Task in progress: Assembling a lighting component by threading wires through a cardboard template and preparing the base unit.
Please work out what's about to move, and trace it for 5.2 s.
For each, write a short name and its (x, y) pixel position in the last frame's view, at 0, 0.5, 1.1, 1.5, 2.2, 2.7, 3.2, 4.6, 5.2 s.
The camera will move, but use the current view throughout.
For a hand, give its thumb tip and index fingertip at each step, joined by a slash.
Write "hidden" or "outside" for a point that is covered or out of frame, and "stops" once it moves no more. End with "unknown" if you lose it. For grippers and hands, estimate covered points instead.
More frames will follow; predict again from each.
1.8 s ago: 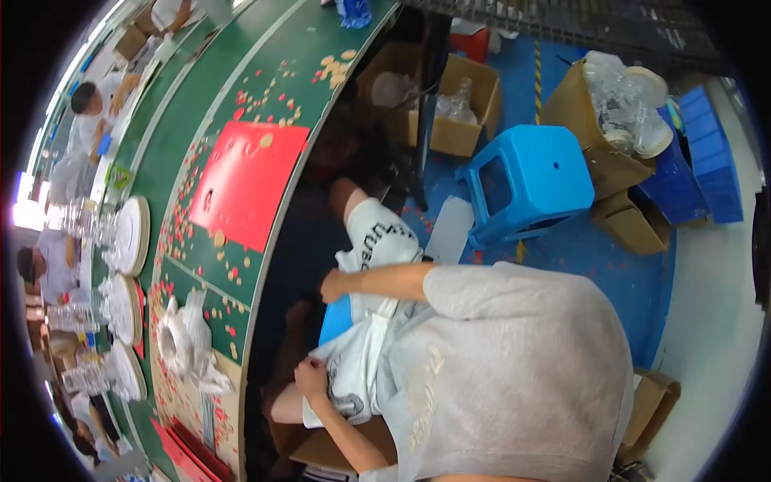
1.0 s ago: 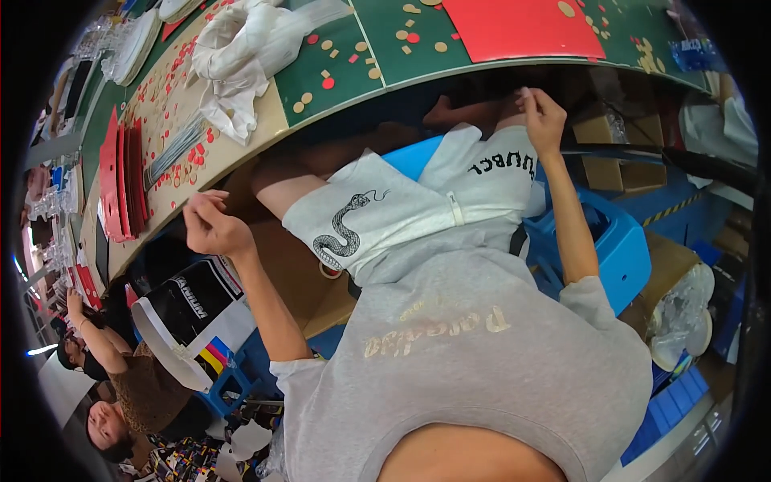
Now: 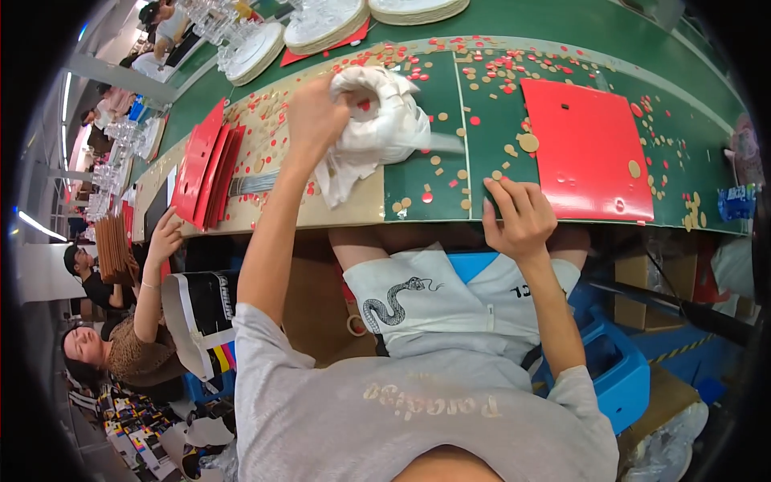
white cloth-wrapped ring: (373, 118) (483, 53) (629, 114) (512, 287) (483, 284) (478, 264) (468, 279) stops
stack of red cardboard sheets: (207, 169) (207, 169) (207, 169) (208, 165) (213, 161) (211, 162) (202, 167) (174, 97) (375, 38)
left hand: (344, 103)/(339, 81) (442, 53)/(425, 8) (320, 124)/(290, 88) (247, 169)/(209, 137) (240, 169)/(210, 141) (244, 166)/(216, 126) (230, 168)/(212, 128) (165, 145)/(178, 122) (342, 96)/(316, 73)
right hand: (494, 200)/(489, 180) (483, 99)/(511, 41) (614, 186)/(650, 152) (526, 321)/(536, 282) (490, 296)/(495, 274) (487, 263)/(493, 253) (377, 290)/(367, 264) (223, 64)/(229, 43) (470, 48)/outside

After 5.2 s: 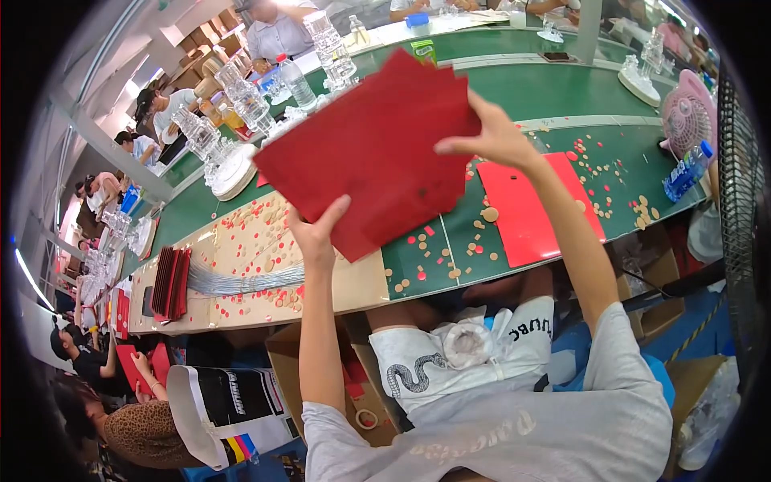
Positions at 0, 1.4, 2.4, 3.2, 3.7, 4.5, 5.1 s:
stack of red cardboard sheets: (371, 151) (360, 185) (550, 201) (549, 207) stops
clear plastic lamp with round white base: (335, 60) (335, 60) (335, 60) (323, 115) (516, 365) (509, 330) (468, 337)
left hand: (345, 199)/(321, 180) (350, 233)/(327, 207) (363, 123)/(339, 110) (221, 65)/(219, 50) (289, 374)/(320, 322) (454, 353)/(464, 347) (418, 350)/(406, 316)
right hand: (438, 150)/(441, 86) (427, 195)/(421, 148) (574, 189)/(574, 173) (480, 257)/(462, 231) (637, 382)/(611, 376) (567, 325)/(573, 303) (532, 309)/(535, 277)

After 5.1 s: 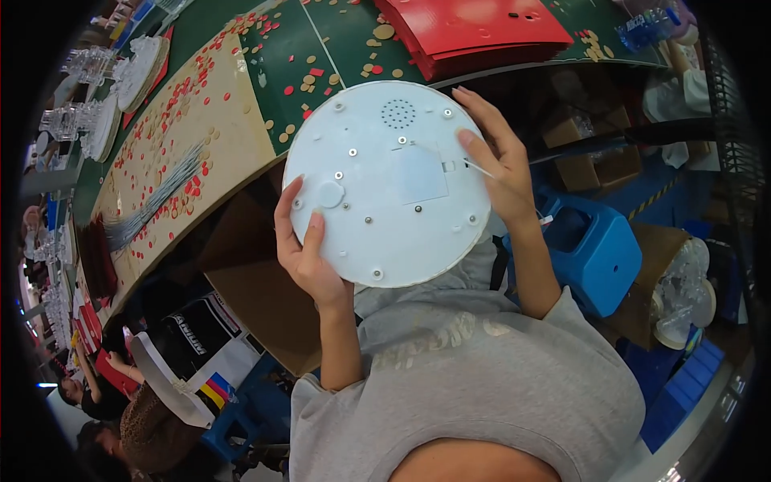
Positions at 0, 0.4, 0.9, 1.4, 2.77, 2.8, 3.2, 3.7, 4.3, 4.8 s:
clear plastic lamp with round white base: (388, 183) (369, 186) (381, 184) (400, 196) (390, 252) (392, 249) (397, 228) (401, 237) (379, 220) (392, 216)
left hand: (321, 210)/(299, 173) (287, 193)/(273, 162) (290, 213)/(295, 195) (352, 131)/(364, 125) (325, 258)/(314, 217) (323, 257)/(312, 216) (366, 316)/(358, 324) (384, 332)/(388, 342) (375, 317)/(368, 329) (352, 300)/(355, 327)
right hand: (461, 133)/(458, 95) (438, 258)/(418, 240) (394, 275)/(369, 271) (426, 281)/(394, 281) (393, 320)/(387, 310) (390, 320)/(383, 309) (384, 320)/(382, 303) (416, 323)/(405, 294) (383, 312)/(378, 282) (487, 70)/(479, 13)

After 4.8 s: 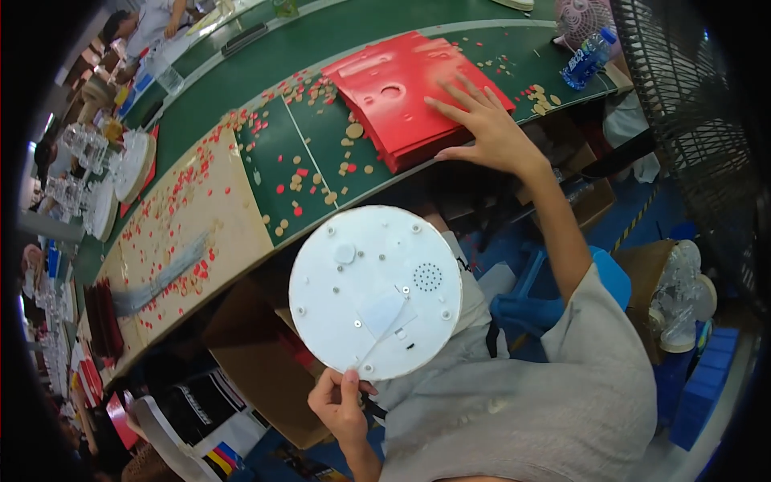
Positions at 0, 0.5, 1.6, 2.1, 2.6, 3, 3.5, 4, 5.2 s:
clear plastic lamp with round white base: (375, 293) (376, 287) (378, 286) (357, 257) (351, 261) (346, 254) (347, 255) (346, 262) (346, 262)
red and brown cardboard template with holes: (413, 92) (407, 93) (514, 95) (388, 302) (380, 300) (379, 295) (382, 294) (378, 303) (370, 306)
left hand: (348, 368)/(353, 391) (349, 364)/(355, 383) (354, 361)/(363, 379) (330, 407)/(351, 359) (350, 399)/(330, 373) (338, 391)/(331, 373) (362, 396)/(343, 371) (322, 358)/(272, 329) (324, 311)/(297, 277)
right hand: (443, 151)/(430, 99) (453, 139)/(438, 108) (679, 85)/(666, 61) (451, 249)/(447, 214) (443, 280)/(444, 227) (440, 267)/(442, 217) (440, 266)/(437, 217) (438, 275)/(434, 224) (437, 282)/(401, 258)

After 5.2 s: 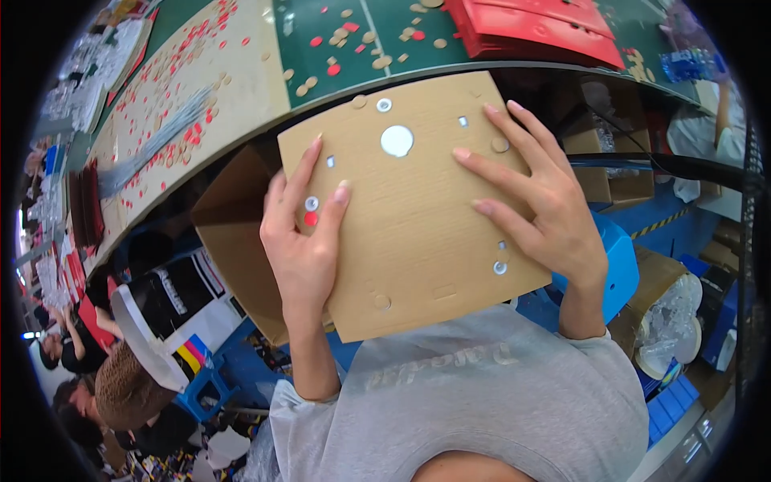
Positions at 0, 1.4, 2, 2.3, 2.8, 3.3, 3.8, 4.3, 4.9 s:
red and brown cardboard template with holes: (410, 205) (426, 196) (411, 192) (415, 190) (427, 198) (419, 196) (416, 203) (416, 193) (413, 189)
thin silver wire tie: hidden hidden (179, 119) (198, 103) outside (661, 189) (636, 207) (639, 199) (629, 189)
left hand: (343, 196)/(318, 147) (467, 296)/(465, 239) (456, 280)/(455, 227) (455, 277)/(454, 227) (473, 303)/(474, 239) (419, 304)/(447, 255) (421, 308)/(461, 262) (433, 307)/(479, 266) (442, 308)/(468, 255)
right hand: (495, 201)/(465, 156) (250, 74)/(242, 71) (235, 65)/(235, 64) (247, 51)/(252, 51) outside (714, 354)/(717, 337) (523, 257)/(497, 240) (534, 262)/(507, 239) (528, 271)/(499, 250)

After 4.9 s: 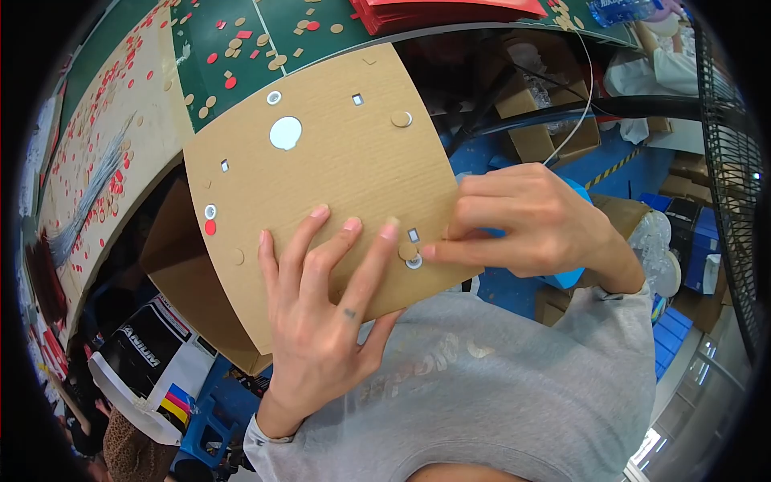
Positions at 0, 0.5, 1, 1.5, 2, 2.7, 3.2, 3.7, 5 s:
thin silver wire tie: (569, 139) (570, 137) (591, 165) (581, 148) (575, 164) (466, 192) (477, 171) (477, 178) (461, 187)
left hand: (389, 311)/(400, 249) (387, 316)/(403, 254) (385, 314)/(402, 254) (384, 310)/(396, 253) (381, 277)/(367, 217) (304, 272)/(295, 284) (365, 322)/(310, 284) (375, 321)/(320, 286) (379, 317)/(325, 284)
right hand: (472, 252)/(431, 238) (475, 243)/(432, 224) (475, 249)/(428, 221) (475, 243)/(433, 219) (463, 251)/(434, 231) (411, 271)/(378, 211) (394, 266)/(333, 245) (407, 283)/(338, 260) (402, 281)/(342, 259)

